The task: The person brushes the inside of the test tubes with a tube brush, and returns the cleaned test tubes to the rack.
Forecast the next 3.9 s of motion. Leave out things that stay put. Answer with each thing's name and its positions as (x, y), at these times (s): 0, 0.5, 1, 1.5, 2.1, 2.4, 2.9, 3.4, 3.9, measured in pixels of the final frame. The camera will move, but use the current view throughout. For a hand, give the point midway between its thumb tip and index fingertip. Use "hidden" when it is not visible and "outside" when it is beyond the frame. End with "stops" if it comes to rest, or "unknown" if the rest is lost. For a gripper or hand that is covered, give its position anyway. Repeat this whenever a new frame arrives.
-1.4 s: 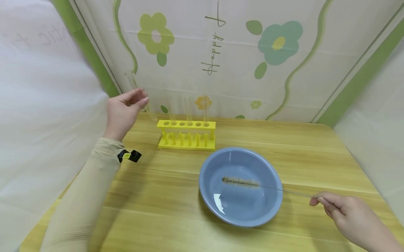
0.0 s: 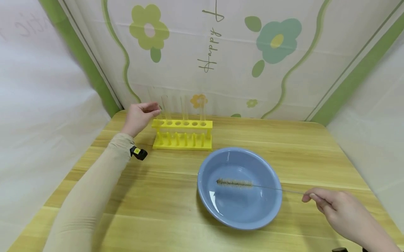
wire tube brush with tan bristles: (260, 186) (260, 186) (260, 187) (260, 186) (254, 184) (250, 187) (249, 192) (250, 191) (255, 185)
clear glass test tube: (156, 111) (159, 120) stops
clear glass test tube: (169, 119) (169, 119) (169, 119) (169, 119) (169, 119) (168, 119) (168, 118) (167, 114) (163, 103)
left hand: (158, 107) (161, 114) (160, 114) (157, 112) (168, 114) (168, 112) (168, 111) (168, 107) (163, 96)
right hand: (313, 202) (312, 201) (311, 201) (310, 201) (295, 194) (296, 192) (296, 194) (295, 195) (299, 194)

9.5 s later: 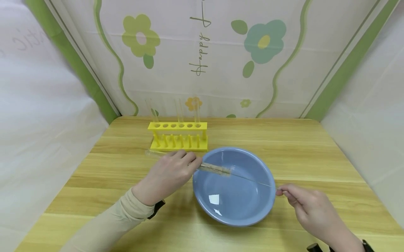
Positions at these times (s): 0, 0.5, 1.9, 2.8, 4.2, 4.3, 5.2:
wire tube brush with tan bristles: (237, 176) (233, 175) (220, 172) (211, 171) stops
clear glass test tube: (185, 160) (187, 161) (200, 164) (206, 167) (204, 164) stops
left hand: (194, 162) (198, 160) (213, 165) (218, 168) (214, 165) stops
right hand: (284, 196) (280, 195) (268, 191) (256, 194) (251, 197) (251, 198) (254, 192)

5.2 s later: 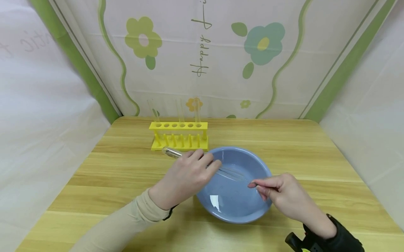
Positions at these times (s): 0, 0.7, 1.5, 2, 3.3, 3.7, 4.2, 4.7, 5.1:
wire tube brush with tan bristles: (211, 168) (216, 168) (225, 170) (230, 172) (235, 175) (238, 175) (239, 177) stops
clear glass test tube: (203, 163) (198, 162) (194, 161) (192, 160) (187, 160) (187, 161) (186, 163) (183, 167) (183, 167)
left hand: (213, 164) (208, 163) (204, 163) (203, 164) (199, 165) (199, 166) (200, 165) (198, 170) (197, 173)
right hand: (254, 189) (264, 186) (272, 184) (285, 182) (296, 182) (299, 184) (303, 185) (297, 186) (298, 182)

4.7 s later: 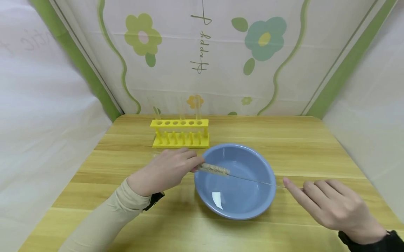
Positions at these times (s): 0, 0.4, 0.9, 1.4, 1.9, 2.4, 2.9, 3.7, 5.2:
wire tube brush with tan bristles: (237, 176) (237, 176) (237, 170) (232, 171) (232, 171) (219, 166) (214, 165) (207, 162) (207, 165)
clear glass test tube: (184, 164) (183, 164) (185, 160) (181, 154) (185, 153) (199, 157) (202, 158) (203, 158) (203, 162)
left hand: (199, 167) (198, 170) (198, 165) (197, 158) (200, 158) (209, 157) (213, 157) (213, 158) (212, 166)
right hand: (297, 183) (298, 179) (299, 174) (291, 181) (280, 188) (269, 193) (261, 191) (249, 188) (256, 174)

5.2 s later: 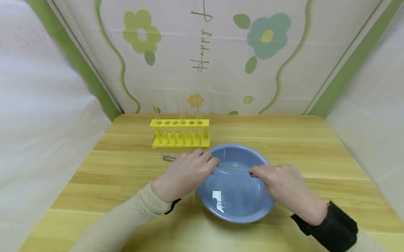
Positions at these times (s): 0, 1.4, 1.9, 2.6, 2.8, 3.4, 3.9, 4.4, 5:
wire tube brush with tan bristles: (208, 167) (222, 168) (226, 168) (231, 169) (232, 169) (233, 170) (234, 175) (233, 173) (230, 172)
clear glass test tube: (204, 165) (194, 162) (189, 161) (187, 160) (188, 160) (187, 160) (184, 158) (182, 156) (181, 155)
left hand: (212, 168) (203, 166) (200, 166) (199, 166) (199, 166) (199, 166) (201, 163) stops
right hand: (258, 176) (273, 177) (279, 176) (281, 177) (284, 176) (282, 181) (282, 194) (279, 194) (275, 192)

